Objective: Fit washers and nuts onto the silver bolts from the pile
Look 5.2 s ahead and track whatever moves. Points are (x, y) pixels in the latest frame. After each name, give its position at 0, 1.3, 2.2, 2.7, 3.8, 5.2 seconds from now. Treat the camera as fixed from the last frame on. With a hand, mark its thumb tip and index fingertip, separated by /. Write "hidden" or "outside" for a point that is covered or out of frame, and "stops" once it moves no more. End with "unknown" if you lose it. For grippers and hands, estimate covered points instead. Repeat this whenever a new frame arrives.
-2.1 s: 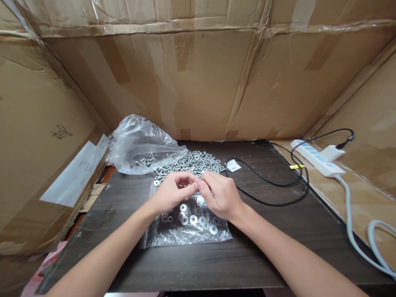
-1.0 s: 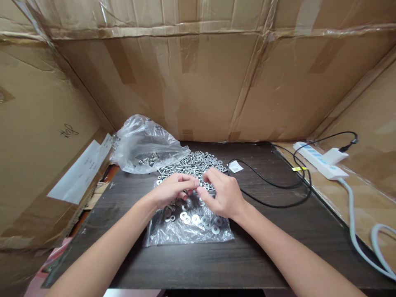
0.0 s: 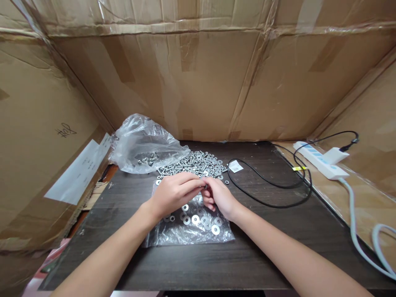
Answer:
left hand: (200, 187)/(204, 185) (204, 188)/(199, 195) (199, 187)/(203, 185) (200, 186)/(203, 184) (202, 185)/(202, 188) (200, 188)/(198, 193)
right hand: (201, 178)/(208, 193) (198, 188)/(205, 193) (201, 180)/(206, 192) (199, 176)/(205, 191) (201, 183)/(210, 192) (200, 189)/(203, 190)

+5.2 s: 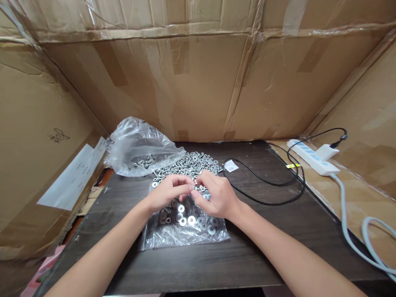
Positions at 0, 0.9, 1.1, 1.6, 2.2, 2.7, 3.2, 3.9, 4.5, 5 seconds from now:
left hand: (195, 188)/(193, 193) (195, 189)/(201, 187) (195, 188)/(201, 187) (190, 174)/(189, 176) (196, 186)/(192, 192) (198, 186)/(196, 188) (195, 188)/(198, 186) (194, 183)/(192, 189) (197, 184)/(198, 182) (195, 187)/(198, 184)
right hand: (194, 190)/(197, 190) (196, 180)/(204, 198) (196, 179)/(205, 200) (195, 182)/(198, 187) (195, 192)/(199, 192) (195, 182)/(204, 194) (196, 178)/(203, 193) (192, 186)/(194, 187) (198, 176)/(204, 193) (197, 180)/(204, 191)

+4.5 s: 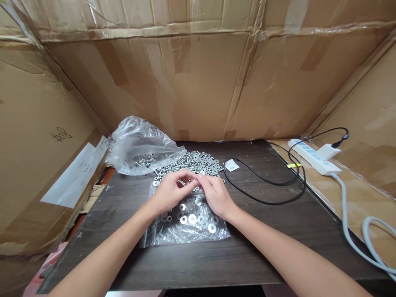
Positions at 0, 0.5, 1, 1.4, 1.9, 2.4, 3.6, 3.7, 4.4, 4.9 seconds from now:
silver bolt with nut: (197, 180) (200, 185) (196, 180) (196, 187) (193, 182) (195, 180) (201, 186) (201, 186) (195, 188) (197, 183)
left hand: (198, 182)/(199, 181) (196, 185)/(199, 183) (196, 181)/(196, 179) (198, 188)/(193, 194) (195, 182)/(191, 187) (195, 180)/(194, 182) (196, 187)/(200, 185) (196, 187)/(200, 185) (197, 191)/(193, 196) (196, 185)/(198, 182)
right hand: (199, 175)/(205, 192) (198, 179)/(205, 189) (199, 173)/(203, 191) (194, 190)/(199, 190) (196, 189)/(196, 183) (196, 186)/(196, 179) (196, 179)/(205, 192) (197, 177)/(205, 194) (194, 191)/(201, 195) (199, 174)/(206, 192)

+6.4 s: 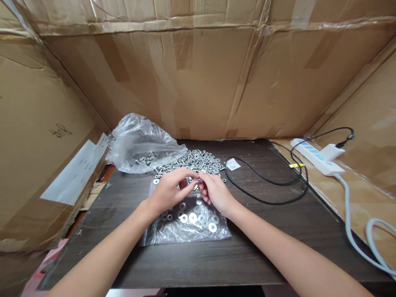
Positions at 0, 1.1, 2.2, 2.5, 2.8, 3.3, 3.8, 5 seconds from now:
left hand: (196, 182)/(199, 178) (197, 188)/(187, 192) (195, 183)/(199, 180) (195, 177)/(192, 181) (199, 187)/(190, 190) (197, 183)/(199, 180) (194, 184)/(200, 182) (195, 180)/(193, 181)
right hand: (197, 171)/(202, 187) (195, 190)/(198, 190) (197, 172)/(201, 189) (193, 185)/(200, 185) (193, 187)/(201, 191) (198, 172)/(202, 190) (197, 176)/(203, 190) (195, 179)/(200, 189)

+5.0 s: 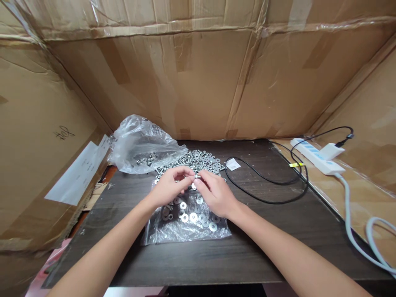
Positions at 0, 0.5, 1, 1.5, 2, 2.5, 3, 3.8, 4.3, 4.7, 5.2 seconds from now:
silver bolt with nut: (197, 176) (196, 188) (197, 176) (198, 181) (199, 182) (197, 181) (194, 180) (198, 182) (197, 181) (195, 182) (196, 178)
left hand: (195, 179)/(193, 181) (198, 189)/(189, 196) (199, 182)/(199, 180) (195, 183)/(199, 181) (195, 183)/(200, 181) (194, 183)/(199, 182) (194, 181)/(193, 184) (193, 183)/(200, 182) (195, 182)/(198, 180) (195, 183)/(190, 189) (198, 183)/(197, 183)
right hand: (195, 179)/(200, 188) (195, 192)/(198, 192) (199, 176)/(204, 187) (198, 173)/(201, 187) (198, 174)/(202, 189) (196, 172)/(201, 188) (194, 184)/(197, 184) (196, 174)/(202, 190) (197, 171)/(201, 190) (196, 187)/(197, 184) (198, 178)/(203, 189)

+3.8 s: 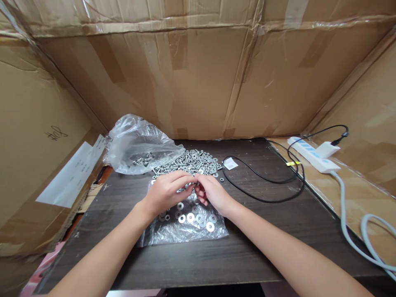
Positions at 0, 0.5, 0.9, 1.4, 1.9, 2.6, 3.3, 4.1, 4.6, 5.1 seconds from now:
left hand: (190, 183)/(197, 182) (192, 182)/(195, 180) (192, 183)/(187, 189) (195, 183)/(194, 183) (191, 183)/(197, 181) (190, 184)/(196, 182) (190, 189)/(189, 193) (193, 185)/(195, 183) (191, 185)/(197, 184) (191, 183)/(194, 181)
right hand: (193, 174)/(199, 190) (194, 171)/(198, 190) (193, 187)/(194, 184) (195, 179)/(200, 189) (194, 174)/(199, 189) (192, 174)/(197, 190) (192, 192)/(197, 191) (197, 174)/(200, 190) (193, 173)/(199, 193) (196, 171)/(199, 188)

